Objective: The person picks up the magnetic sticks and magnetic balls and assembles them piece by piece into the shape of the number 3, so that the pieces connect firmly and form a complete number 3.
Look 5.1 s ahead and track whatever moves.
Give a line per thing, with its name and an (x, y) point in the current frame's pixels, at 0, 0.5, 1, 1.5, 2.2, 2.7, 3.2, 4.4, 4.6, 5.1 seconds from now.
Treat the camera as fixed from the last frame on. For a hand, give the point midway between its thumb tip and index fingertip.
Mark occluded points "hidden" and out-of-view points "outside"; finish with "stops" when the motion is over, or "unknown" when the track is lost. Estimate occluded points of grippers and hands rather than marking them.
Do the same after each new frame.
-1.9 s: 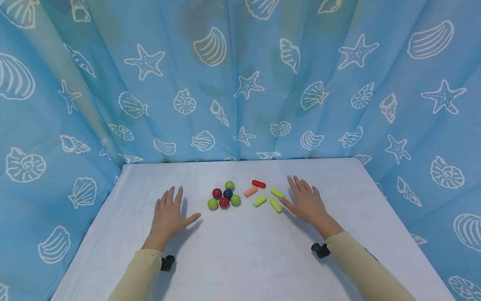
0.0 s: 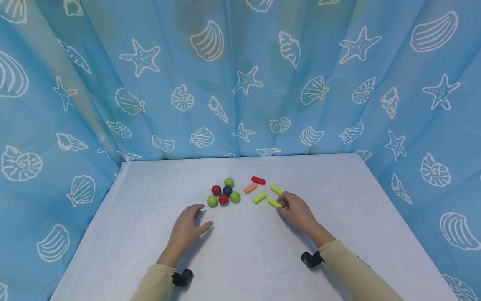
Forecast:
yellow-green magnetic stick: (274, 203) (272, 207) (266, 213) (261, 218) (254, 223) (249, 226) (245, 228) stops
left hand: (213, 212) (219, 215) (223, 216) (228, 218) (235, 220) (239, 223) (241, 225) stops
right hand: (280, 205) (278, 207) (273, 212) (269, 216) (262, 222) (257, 224) (254, 226) (250, 222) (250, 217) (247, 205)

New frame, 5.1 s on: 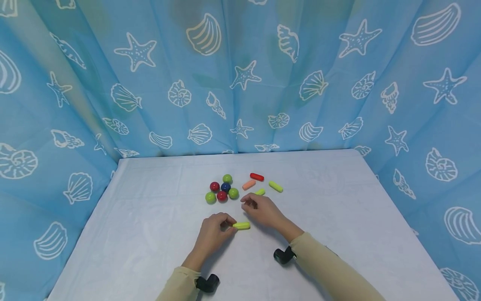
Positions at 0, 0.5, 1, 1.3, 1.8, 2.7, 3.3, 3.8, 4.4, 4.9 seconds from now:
green magnetic ball: (234, 193) (234, 193) (234, 193) (234, 193) (234, 194) (240, 198) (244, 201) (246, 203) (249, 207) (253, 210)
right hand: (246, 202) (244, 195) (240, 190) (237, 190) (237, 192) (243, 196) (247, 199) (248, 201) (251, 204) (255, 208)

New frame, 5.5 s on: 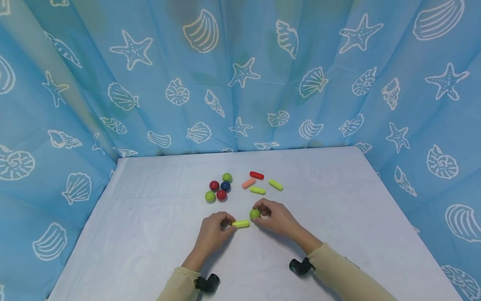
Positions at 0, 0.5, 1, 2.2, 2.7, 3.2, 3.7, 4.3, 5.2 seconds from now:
green magnetic ball: (210, 196) (210, 196) (210, 196) (210, 196) (210, 196) (210, 196) (210, 197) (211, 200) (218, 209)
left hand: (240, 221) (239, 220) (238, 220) (229, 216) (216, 203) (215, 194) (217, 194) (218, 198) (224, 208)

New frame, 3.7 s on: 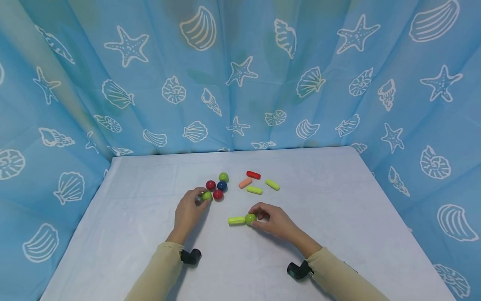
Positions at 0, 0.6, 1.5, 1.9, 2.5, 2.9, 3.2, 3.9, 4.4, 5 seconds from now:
green magnetic ball: (207, 196) (208, 200) (214, 209) (219, 215) (221, 220) (222, 221) (223, 221) (223, 221) (223, 221) hidden
left hand: (214, 194) (215, 198) (221, 207) (225, 213) (227, 217) (228, 219) (228, 218) (229, 218) (234, 216) (247, 214)

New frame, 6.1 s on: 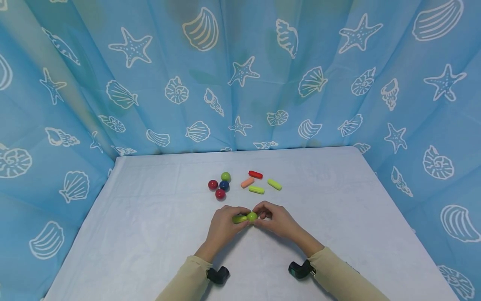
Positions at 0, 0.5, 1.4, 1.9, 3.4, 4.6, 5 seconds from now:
yellow-green magnetic stick: (257, 190) (257, 190) (257, 190) (257, 189) (255, 197) (254, 198) (251, 198)
right hand: (257, 214) (258, 211) (264, 191) (259, 188) (256, 195) (255, 196) (252, 196)

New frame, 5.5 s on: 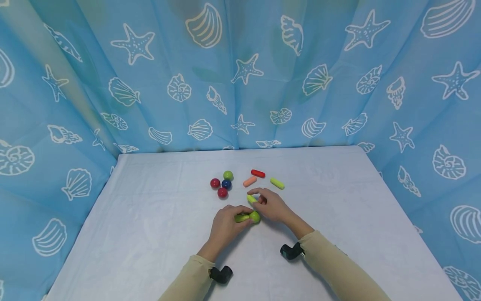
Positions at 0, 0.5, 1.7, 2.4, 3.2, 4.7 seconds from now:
right hand: (254, 196) (255, 196) (256, 197) (256, 197) (255, 190) (244, 177)

